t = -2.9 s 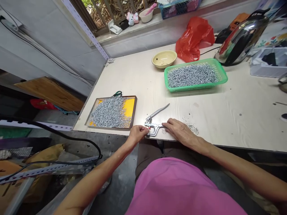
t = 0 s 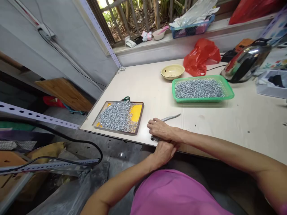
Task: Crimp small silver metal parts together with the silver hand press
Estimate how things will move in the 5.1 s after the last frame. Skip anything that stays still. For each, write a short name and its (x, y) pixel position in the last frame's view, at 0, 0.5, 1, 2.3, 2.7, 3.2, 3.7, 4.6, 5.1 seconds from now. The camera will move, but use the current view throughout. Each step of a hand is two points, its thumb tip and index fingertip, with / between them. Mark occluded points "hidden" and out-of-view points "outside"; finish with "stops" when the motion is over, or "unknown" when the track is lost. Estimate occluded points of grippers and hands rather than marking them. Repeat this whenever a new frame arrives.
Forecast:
left hand: (178, 146)/(179, 140) (134, 115)/(136, 115) (131, 114)/(132, 116) (157, 132)/(155, 134) (156, 135)/(155, 137) stops
right hand: (153, 134)/(155, 135) (178, 83)/(176, 83) (173, 123)/(171, 122) (170, 135)/(170, 134) (170, 135)/(170, 134) (168, 137)/(168, 122) (170, 138)/(170, 127) unknown

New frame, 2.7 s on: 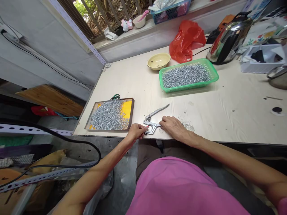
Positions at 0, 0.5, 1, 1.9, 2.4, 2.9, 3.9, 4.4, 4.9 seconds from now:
silver hand press: (154, 124) (154, 124) (154, 125) hidden hidden (153, 122) (151, 125) (159, 117) (155, 120)
right hand: (162, 127)/(162, 126) (160, 129)/(159, 114) (162, 129)/(161, 119) unknown

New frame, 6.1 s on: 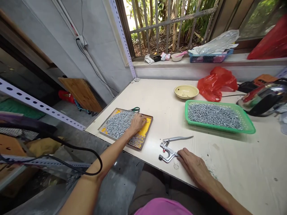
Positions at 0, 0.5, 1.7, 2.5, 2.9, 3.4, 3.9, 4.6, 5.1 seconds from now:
silver hand press: (171, 151) (172, 150) (173, 152) (172, 152) (180, 151) (181, 149) (169, 149) (168, 152) (169, 154)
small silver metal part: hidden (149, 125) (165, 155) (166, 155) hidden hidden hidden hidden hidden
left hand: (144, 120)/(145, 120) (148, 128)/(149, 128) (169, 159)/(163, 159) (168, 155)/(164, 153) (178, 157)/(179, 142) (180, 151)/(178, 148) (192, 170)/(195, 162) (183, 166)/(186, 160) (140, 130)/(139, 133)
right hand: (179, 158)/(179, 159) (180, 156)/(181, 158) (181, 159)/(180, 150) (180, 157)/(180, 147) (184, 159)/(184, 147) (183, 151)/(185, 149) (184, 139)/(184, 138) (158, 142)/(156, 142) (216, 119)/(211, 120)

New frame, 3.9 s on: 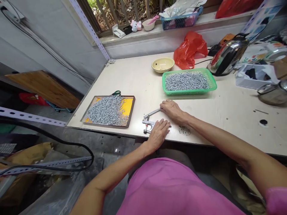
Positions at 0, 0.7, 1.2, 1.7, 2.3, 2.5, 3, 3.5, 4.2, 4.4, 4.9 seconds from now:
small silver metal part: hidden hidden hidden (121, 112) (113, 119) (113, 121) (119, 116) (146, 126) (146, 128) (146, 130) (144, 129)
left hand: (169, 131)/(172, 125) (162, 131)/(165, 126) (122, 112)/(123, 116) (120, 112)/(120, 113) (113, 119)/(117, 116) (113, 120)/(116, 119) (119, 118)/(120, 115) (145, 126)/(143, 124) (147, 131)/(144, 128) stops
right hand: (162, 110)/(162, 110) (138, 117)/(137, 118) (184, 85)/(182, 87) (124, 113)/(121, 115) (111, 121)/(118, 121) (110, 122)/(116, 123) (126, 115)/(128, 116) (164, 127)/(162, 125) (164, 129)/(162, 127) (154, 138)/(152, 129) (148, 139)/(145, 131)

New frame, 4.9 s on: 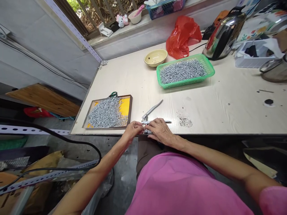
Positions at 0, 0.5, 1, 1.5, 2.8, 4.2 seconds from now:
left hand: (145, 128)/(142, 126) (146, 128)/(142, 133) (149, 128)/(142, 133) (147, 128)/(144, 132) (147, 129)/(144, 133) (147, 124)/(145, 125)
right hand: (149, 136)/(146, 128) (150, 138)/(144, 129) (162, 125)/(157, 121) (162, 126)/(158, 123) (162, 125)/(159, 111) (161, 123)/(158, 115)

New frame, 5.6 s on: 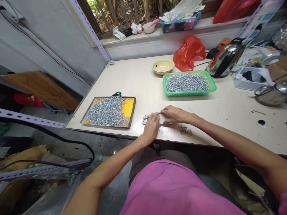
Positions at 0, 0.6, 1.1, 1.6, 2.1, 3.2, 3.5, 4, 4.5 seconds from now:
silver hand press: (155, 119) (151, 124) (151, 125) (151, 125) (153, 124) (154, 126) (154, 125) (161, 122) (159, 120)
left hand: (160, 125)/(161, 118) (171, 140)/(171, 134) (125, 118)/(126, 118) (126, 117)/(127, 120) (145, 126)/(144, 129) (151, 131)/(144, 134) (149, 130)/(146, 131) (160, 129)/(161, 118) (161, 120)/(157, 120)
right hand: (164, 122)/(162, 116) (147, 127)/(148, 127) (156, 98)/(154, 99) (170, 104)/(168, 102) (163, 128)/(162, 129) (162, 130)/(159, 114) (163, 129)/(163, 121) (165, 129)/(164, 122) (162, 118)/(163, 120)

